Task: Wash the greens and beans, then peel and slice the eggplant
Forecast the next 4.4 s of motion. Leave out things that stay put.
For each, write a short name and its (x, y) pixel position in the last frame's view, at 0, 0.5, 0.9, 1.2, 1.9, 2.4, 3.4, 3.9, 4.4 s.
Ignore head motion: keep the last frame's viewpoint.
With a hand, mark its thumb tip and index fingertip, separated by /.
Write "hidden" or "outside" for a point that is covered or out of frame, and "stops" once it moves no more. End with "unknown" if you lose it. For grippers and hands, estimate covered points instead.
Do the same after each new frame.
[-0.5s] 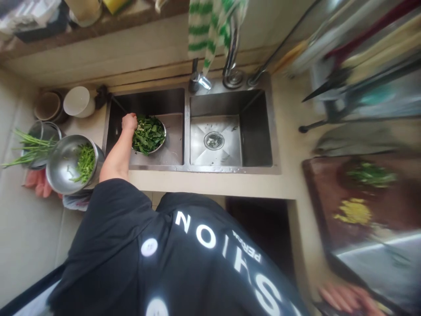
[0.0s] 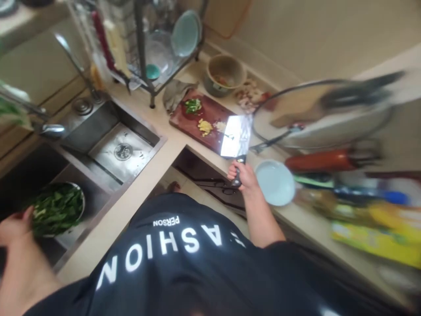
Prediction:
steel cleaver with black handle: (236, 141) (247, 145) (247, 154) (245, 154) (236, 152) (121, 182) (62, 203) (50, 194) (167, 124)
right hand: (229, 162)/(236, 165) (240, 163)/(243, 166) (244, 173)/(242, 175) (244, 173)/(241, 176) (242, 176)/(238, 177) (147, 197)/(150, 188) (80, 209)/(87, 200) (84, 203)/(90, 197) (174, 154)/(181, 152)

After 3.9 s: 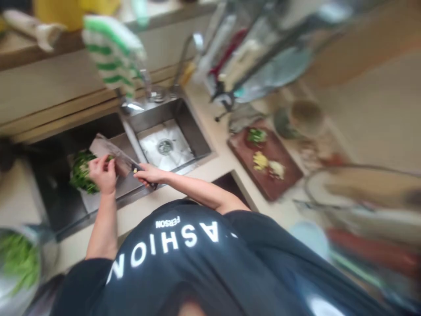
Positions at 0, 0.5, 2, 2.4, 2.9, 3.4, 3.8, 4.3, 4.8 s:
steel cleaver with black handle: (113, 155) (248, 142) (296, 171) (309, 181) (292, 168) (309, 177) (271, 165) (295, 166) (298, 159)
pile of chopped white garlic: (276, 169) (276, 169) (300, 169) (306, 171) (315, 174) (337, 176) (349, 178) stops
pile of chopped yellow ginger: (261, 161) (261, 161) (261, 161) (261, 161) (261, 161) (261, 161) (267, 156) (281, 155) (294, 155)
left hand: (115, 159)/(113, 155) (240, 140)/(239, 139) (266, 152)/(268, 146) (263, 150)/(265, 145) (264, 152)/(266, 147) (263, 150)/(264, 145) (257, 146)/(256, 142) (260, 146)/(258, 142) (243, 138)/(245, 132)
right hand: (134, 176)/(140, 173) (243, 174)/(244, 174) (286, 196)/(283, 189) (295, 201)/(291, 196) (285, 195)/(282, 186) (298, 203)/(295, 195) (274, 194)/(269, 185) (290, 192)/(286, 185) (289, 184)/(288, 177)

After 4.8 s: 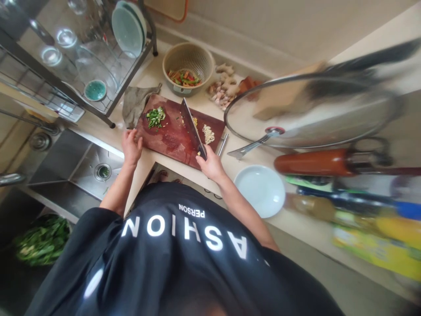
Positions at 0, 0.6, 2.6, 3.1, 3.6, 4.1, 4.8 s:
steel cleaver with black handle: (192, 128) (194, 131) hidden (186, 133) (170, 127) (186, 125) (193, 130)
left hand: (141, 139)/(139, 133) (137, 139)/(137, 132) (179, 123)/(179, 125) (162, 142)/(148, 125) (162, 127)/(157, 120) (167, 132)/(171, 126) (168, 128)/(163, 108)

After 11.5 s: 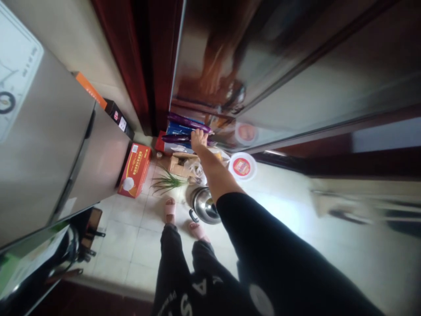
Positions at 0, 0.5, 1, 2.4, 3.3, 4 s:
long purple eggplant: (184, 139) (195, 169) outside hidden hidden hidden
right hand: (194, 137)/(192, 134) (204, 173)/(200, 164) unknown

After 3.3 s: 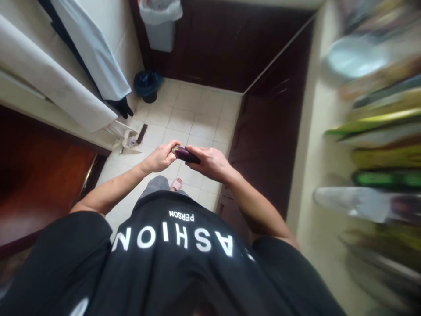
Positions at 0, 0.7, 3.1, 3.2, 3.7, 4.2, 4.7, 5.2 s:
long purple eggplant: (205, 163) (209, 169) (157, 174) (159, 172) (149, 196) (107, 193) (91, 181) hidden
left hand: (174, 156)/(181, 148) (165, 155)/(177, 146) (71, 128)/(81, 137) (74, 133)/(83, 139) (71, 178)/(89, 182) (18, 214)/(61, 185) (3, 184)/(56, 175) (87, 156)/(97, 151)
right hand: (188, 164)/(183, 152) (185, 165)/(180, 153) (122, 143)/(126, 155) (124, 140)/(123, 153) (103, 180)/(115, 186) (57, 174)/(81, 191) (29, 199)/(65, 189) unknown

